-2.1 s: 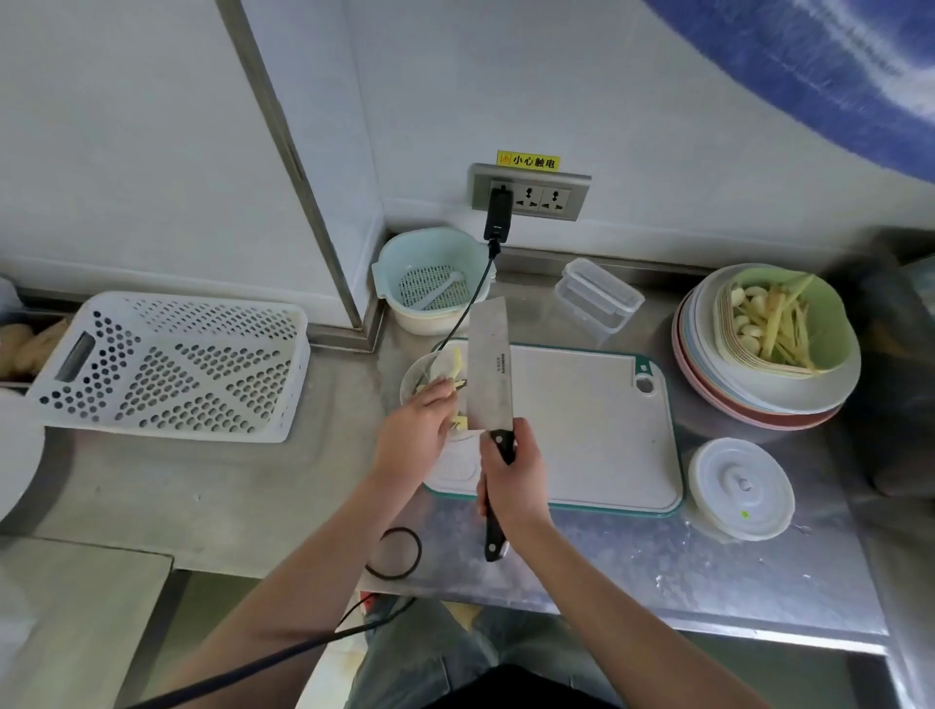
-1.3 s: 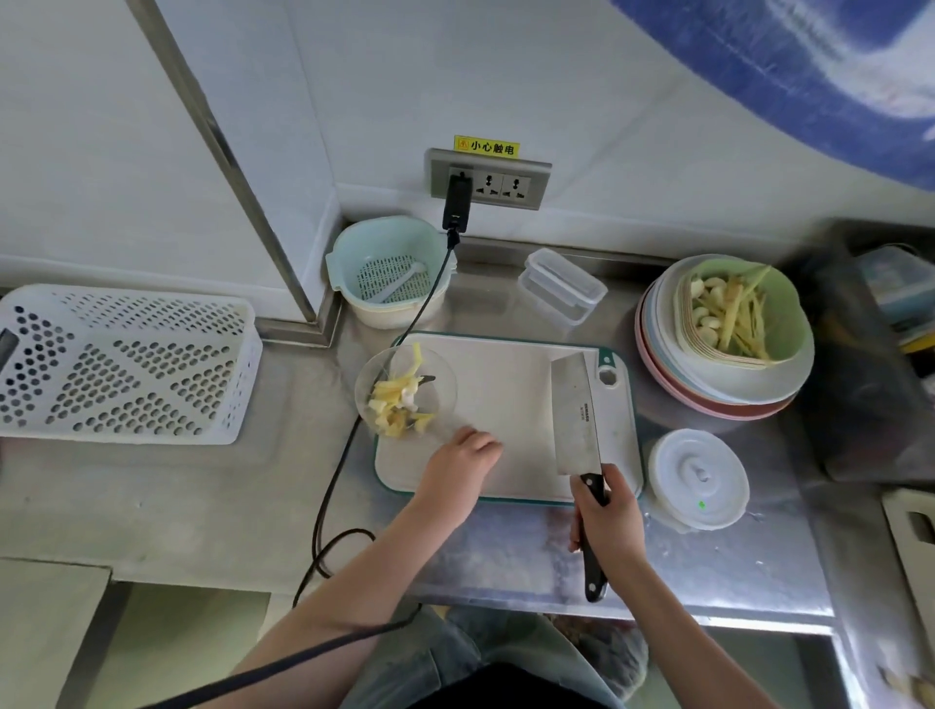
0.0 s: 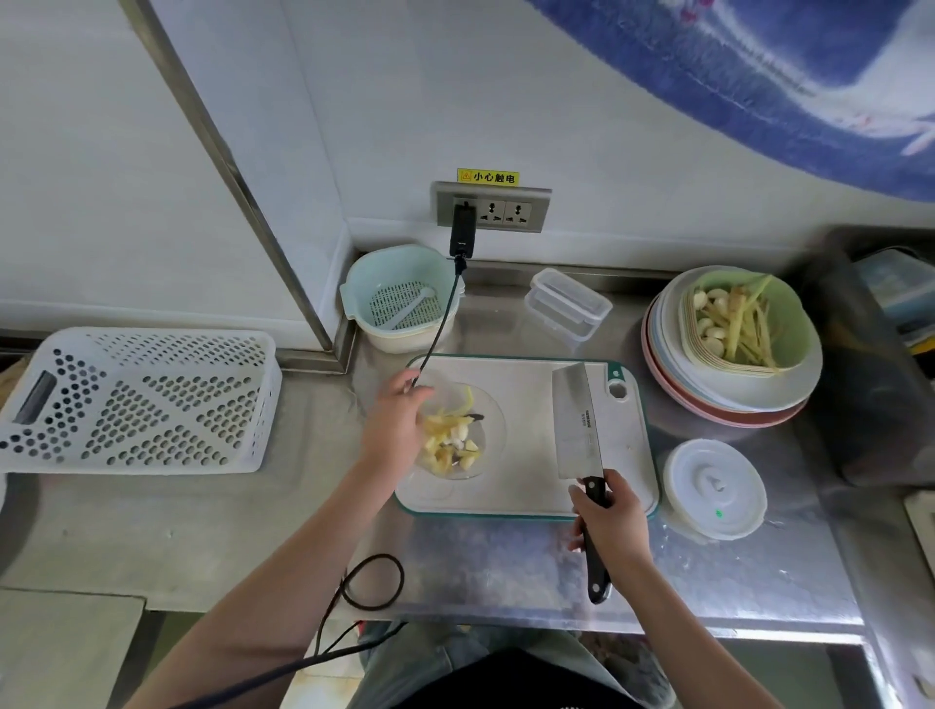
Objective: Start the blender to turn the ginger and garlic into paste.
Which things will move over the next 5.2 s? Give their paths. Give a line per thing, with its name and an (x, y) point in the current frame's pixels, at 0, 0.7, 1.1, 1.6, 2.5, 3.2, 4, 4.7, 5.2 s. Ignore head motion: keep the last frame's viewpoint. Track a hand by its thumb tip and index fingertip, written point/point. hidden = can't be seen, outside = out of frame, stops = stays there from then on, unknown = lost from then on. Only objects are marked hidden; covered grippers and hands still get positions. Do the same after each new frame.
cleaver with black handle: (580, 450) (535, 428) (494, 421) (597, 449) (607, 440) stops
clear chopper bowl of ginger and garlic: (457, 431) (503, 451) (529, 429) (527, 446) (510, 437) (484, 452) (477, 448) (468, 436) hidden
white round pull-cord chopper lid: (714, 488) (714, 488) (714, 488) (714, 488) (645, 413) (512, 429) (497, 425) (492, 405) (500, 433)
left hand: (405, 413)/(427, 388) (462, 416)/(468, 412) (469, 440)/(495, 478) (497, 441)/(486, 421) (467, 433)/(466, 414) (472, 423)/(473, 408) (473, 425)/(485, 403) (459, 386)/(511, 409) (521, 402)/(542, 420)
right hand: (574, 489)/(584, 490) (537, 467)/(553, 443) (496, 446)/(514, 447) (606, 485)/(615, 491) (607, 397)/(674, 355) (494, 479)/(541, 396) (475, 476)/(505, 374) (488, 456)/(485, 353) (524, 487)/(449, 378)

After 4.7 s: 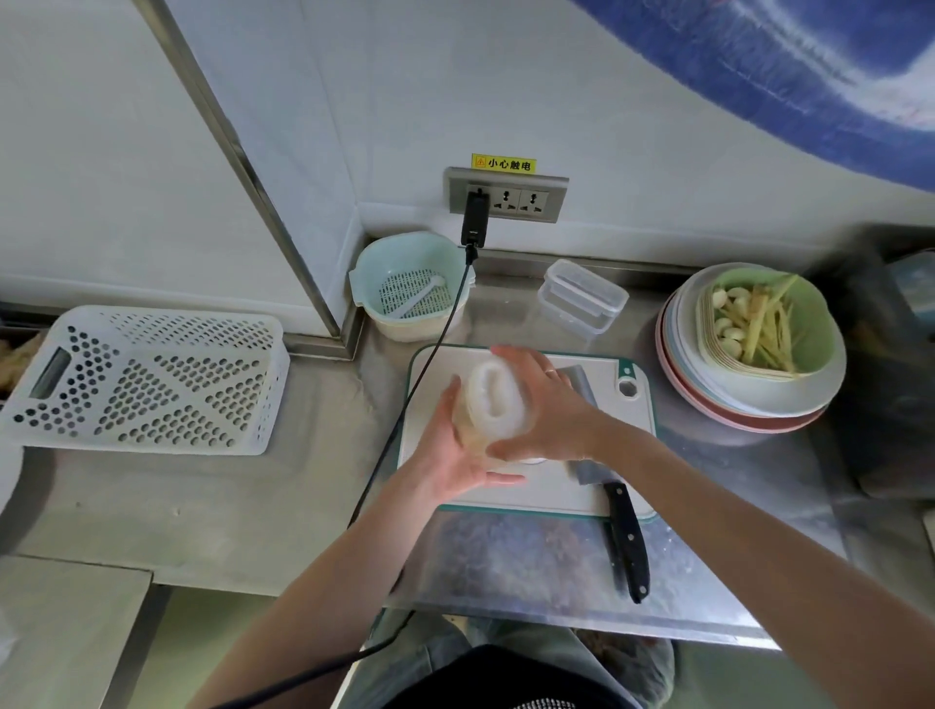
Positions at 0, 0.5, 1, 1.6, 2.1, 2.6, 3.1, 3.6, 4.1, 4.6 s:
clear chopper bowl of ginger and garlic: (472, 430) hidden hidden (492, 415) hidden hidden hidden hidden hidden hidden
white round pull-cord chopper lid: (497, 401) (502, 431) (482, 366) (503, 379) (500, 406) (515, 426) (526, 429) (530, 430) (539, 426) (535, 417)
left hand: (465, 379)/(517, 404) (526, 400)/(547, 418) (459, 341)/(515, 342) (489, 352)/(490, 366) (482, 466)/(537, 389) (483, 472)/(539, 399) (514, 478)/(549, 398) (516, 477)/(550, 405) (527, 471)/(550, 398) (528, 463)/(546, 388)
right hand: (491, 452)/(492, 346) (525, 486)/(453, 372) (471, 414)/(467, 298) (528, 431)/(529, 367) (503, 496)/(504, 457) (577, 563)/(582, 555) (540, 481)/(556, 502) (542, 491)/(556, 502) (546, 475)/(560, 497) (542, 473)/(560, 493)

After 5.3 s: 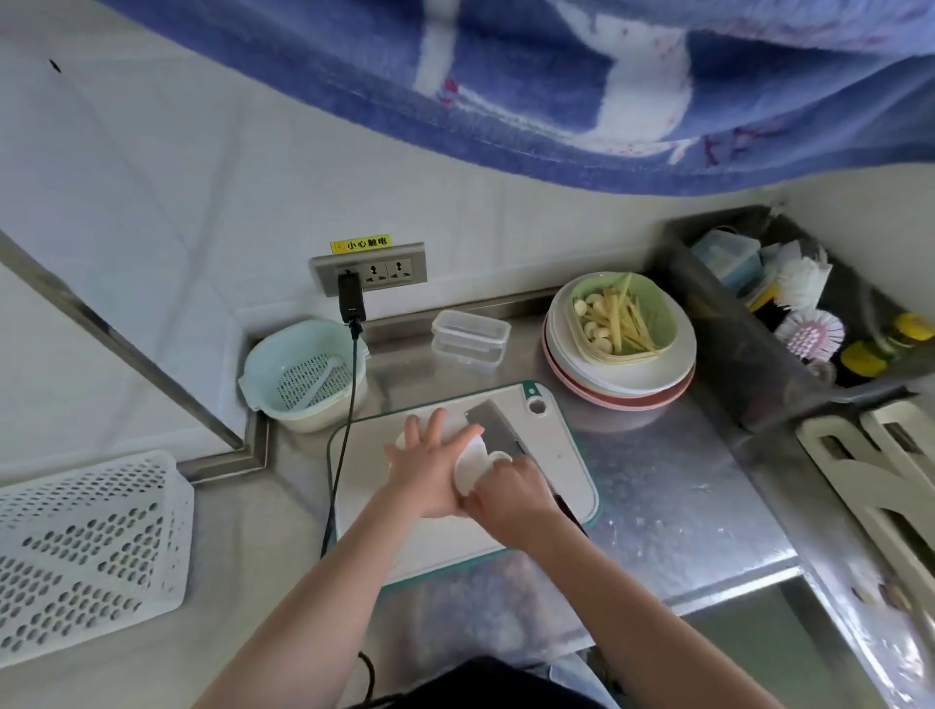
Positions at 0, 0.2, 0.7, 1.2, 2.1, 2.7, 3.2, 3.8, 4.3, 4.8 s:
left hand: (474, 513)/(480, 427) (465, 512)/(478, 429) (460, 505)/(471, 426) (460, 507)/(471, 426) (466, 496)/(472, 419) (463, 497)/(469, 417) (462, 491)/(462, 414) stops
right hand: (467, 483)/(486, 485) (554, 487)/(559, 487) (556, 485)/(561, 489) (542, 487)/(546, 489) (456, 476)/(472, 492) (493, 464)/(506, 484) (503, 468)/(504, 476) (570, 481)/(570, 481) (545, 471)/(546, 474) (564, 480)/(564, 485)

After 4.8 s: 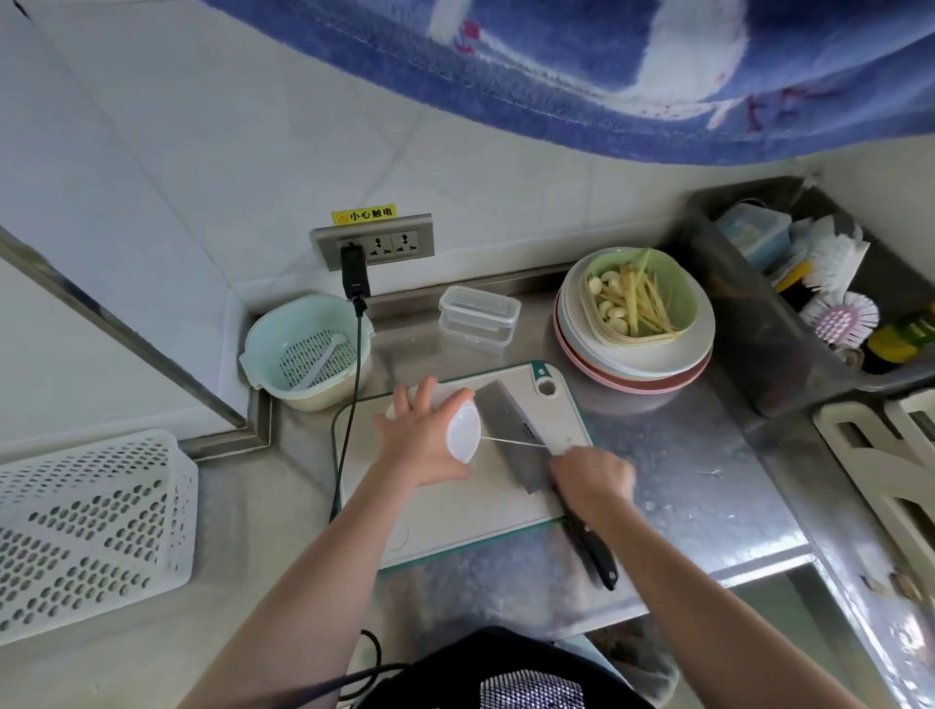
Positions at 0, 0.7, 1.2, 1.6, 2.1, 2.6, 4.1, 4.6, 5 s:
right hand: (574, 465)/(573, 469) (558, 458)/(563, 471) (593, 468)/(587, 471) (614, 470)/(609, 477) (607, 474)/(607, 487) (630, 468)/(628, 489) (638, 471)/(635, 489) (619, 464)/(618, 486) (616, 459)/(614, 480)

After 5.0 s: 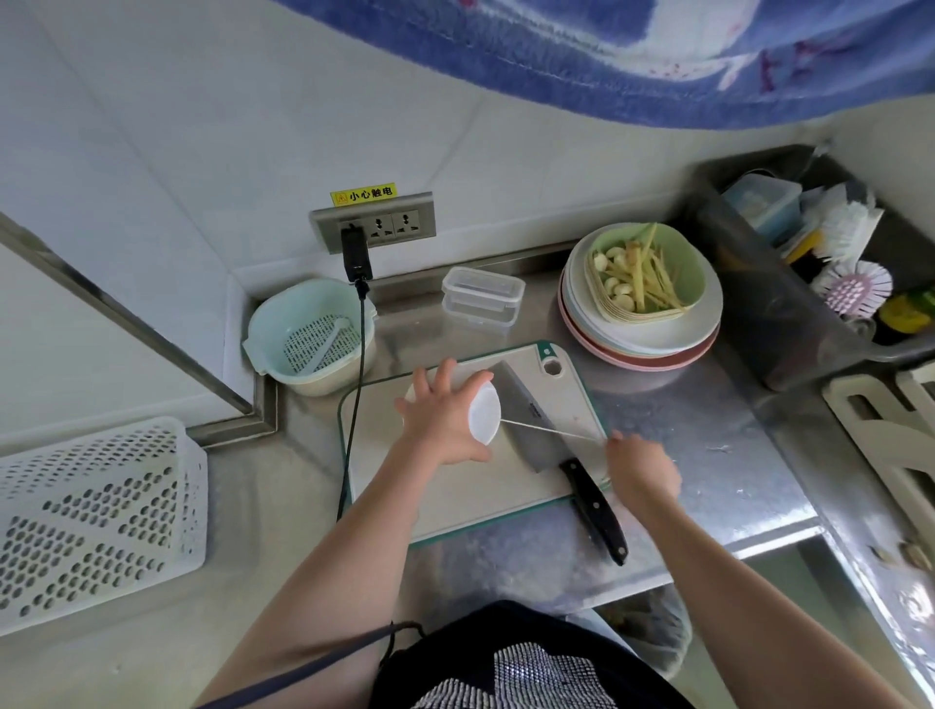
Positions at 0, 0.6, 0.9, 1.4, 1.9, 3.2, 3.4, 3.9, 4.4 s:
right hand: (624, 436)/(621, 458) (637, 425)/(627, 451) (565, 425)/(562, 439) (589, 437)/(585, 443) (601, 434)/(606, 452) (549, 427)/(554, 448) (625, 438)/(621, 454) (600, 426)/(597, 448) (559, 422)/(560, 435)

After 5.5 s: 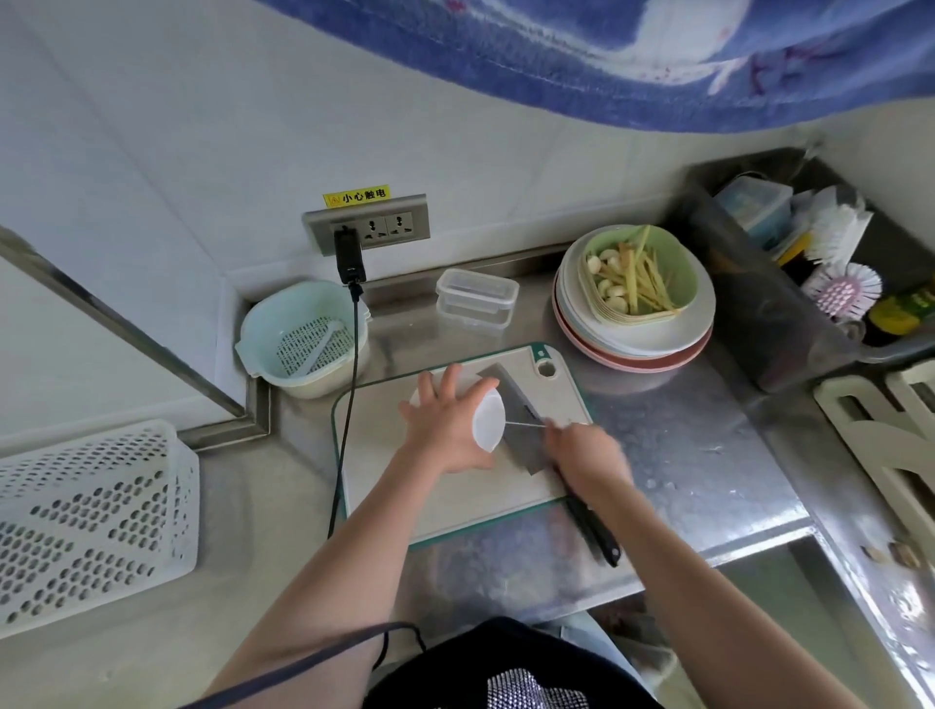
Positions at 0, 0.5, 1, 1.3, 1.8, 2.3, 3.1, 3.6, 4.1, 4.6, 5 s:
right hand: (554, 423)/(559, 450) (610, 442)/(610, 461) (627, 450)/(626, 476) (531, 415)/(535, 449) (593, 424)/(598, 453) (627, 427)/(634, 463) (569, 421)/(577, 448) (609, 429)/(609, 455) (596, 420)/(594, 442) (519, 425)/(518, 438) (539, 424)/(542, 445)

